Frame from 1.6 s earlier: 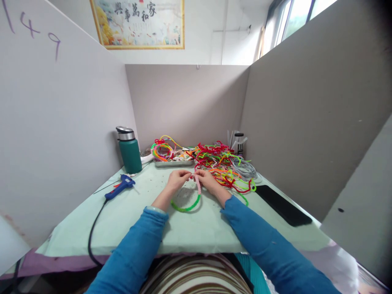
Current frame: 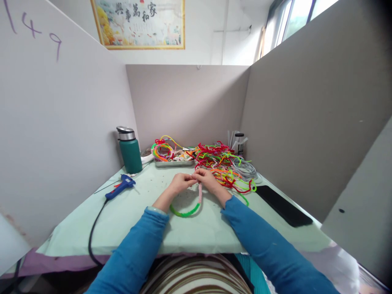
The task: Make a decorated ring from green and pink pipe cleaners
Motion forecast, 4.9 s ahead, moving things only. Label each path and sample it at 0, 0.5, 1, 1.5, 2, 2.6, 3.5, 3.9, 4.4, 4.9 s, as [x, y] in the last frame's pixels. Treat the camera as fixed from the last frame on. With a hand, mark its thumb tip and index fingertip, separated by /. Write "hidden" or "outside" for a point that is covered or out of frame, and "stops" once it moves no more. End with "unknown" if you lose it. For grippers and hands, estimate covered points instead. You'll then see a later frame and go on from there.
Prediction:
left hand: [196, 181]/[195, 184] [194, 180]/[192, 185] [195, 179]/[194, 183] [193, 176]/[192, 177] [192, 175]/[191, 177] [191, 177]/[192, 179] stops

